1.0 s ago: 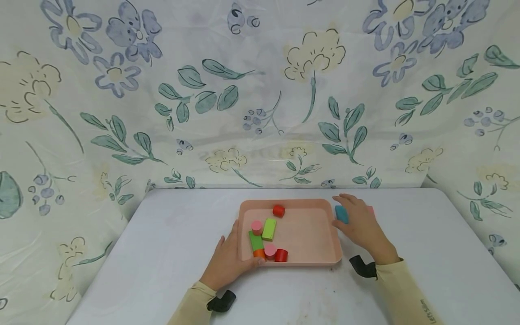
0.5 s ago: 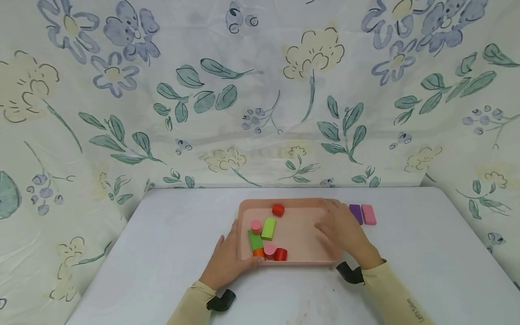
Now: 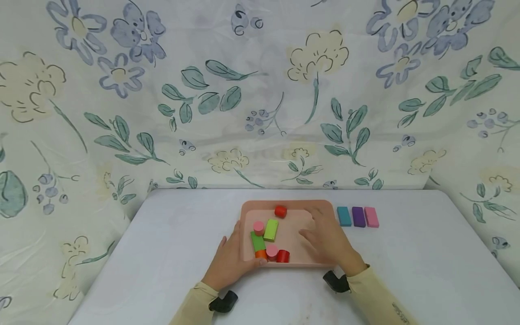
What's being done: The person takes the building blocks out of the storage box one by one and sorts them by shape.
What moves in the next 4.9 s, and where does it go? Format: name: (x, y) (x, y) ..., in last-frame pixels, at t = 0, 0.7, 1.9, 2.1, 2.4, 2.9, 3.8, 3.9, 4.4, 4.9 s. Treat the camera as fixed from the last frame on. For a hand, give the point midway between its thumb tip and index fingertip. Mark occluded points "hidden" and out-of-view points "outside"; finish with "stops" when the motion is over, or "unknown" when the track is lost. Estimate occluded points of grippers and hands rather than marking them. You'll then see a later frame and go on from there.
lime green rectangular block: (271, 229) (271, 229) (270, 226) (270, 227) (273, 227) (274, 229) (283, 226) (285, 226) (295, 224) (307, 223)
right hand: (287, 218) (266, 218) (254, 228) (255, 227) (257, 227) (259, 230) (266, 227) (268, 227) (277, 226) (290, 223)

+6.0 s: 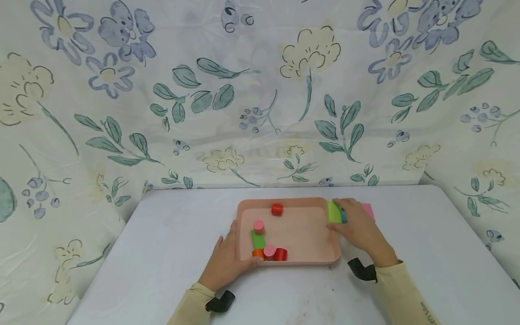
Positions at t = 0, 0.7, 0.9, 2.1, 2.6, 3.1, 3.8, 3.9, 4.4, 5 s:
lime green rectangular block: (334, 212) (350, 209) (356, 208) (376, 207) (380, 209) (382, 210) stops
right hand: (316, 211) (332, 208) (337, 208) (359, 206) (364, 208) (365, 209) (365, 211) (365, 211) (365, 212) (356, 204)

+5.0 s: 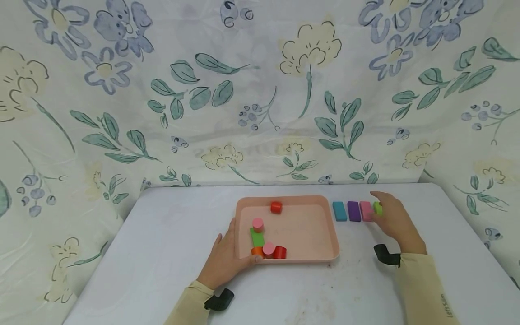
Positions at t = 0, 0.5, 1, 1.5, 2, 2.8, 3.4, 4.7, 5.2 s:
green rectangular block: (258, 238) (258, 238) (258, 238) (258, 238) (258, 238) (258, 238) (255, 236) (256, 229) (260, 226)
pink cylinder block: (258, 225) (258, 225) (258, 225) (258, 225) (258, 225) (257, 223) (264, 207) stops
right hand: (355, 203) (333, 202) (313, 205) (295, 212) (271, 229) (244, 235) (243, 234) (242, 229) (246, 225)

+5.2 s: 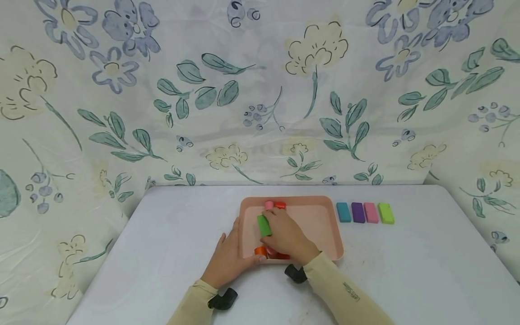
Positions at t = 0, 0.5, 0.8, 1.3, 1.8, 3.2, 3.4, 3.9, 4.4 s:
green rectangular block: (264, 226) (272, 224) (277, 223) (289, 222) (301, 220) (338, 215) (344, 213) (358, 210) (372, 207)
right hand: (250, 225) (256, 223) (260, 222) (272, 222) (283, 219) (321, 213) (327, 211) (340, 208) (354, 206)

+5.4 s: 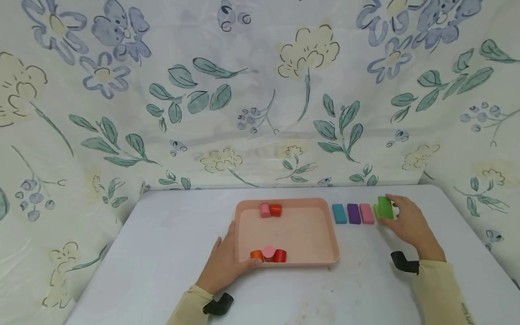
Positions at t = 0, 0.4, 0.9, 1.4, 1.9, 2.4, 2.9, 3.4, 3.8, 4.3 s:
green rectangular block: (385, 208) (391, 209) (395, 211) (396, 213) stops
right hand: (368, 208) (373, 209) (377, 210) (379, 212) (379, 213) (379, 214) (375, 209) (356, 202) (341, 203) (320, 210)

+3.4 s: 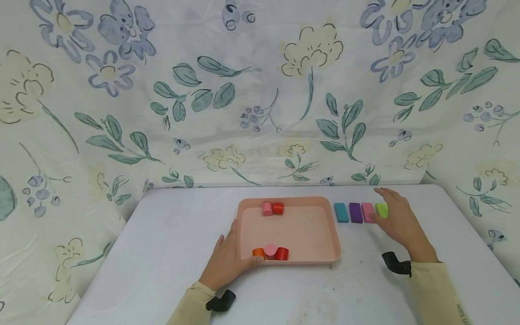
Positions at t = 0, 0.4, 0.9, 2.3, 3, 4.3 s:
right hand: (358, 201) (343, 202) (323, 209) (273, 240) (264, 250) (268, 250)

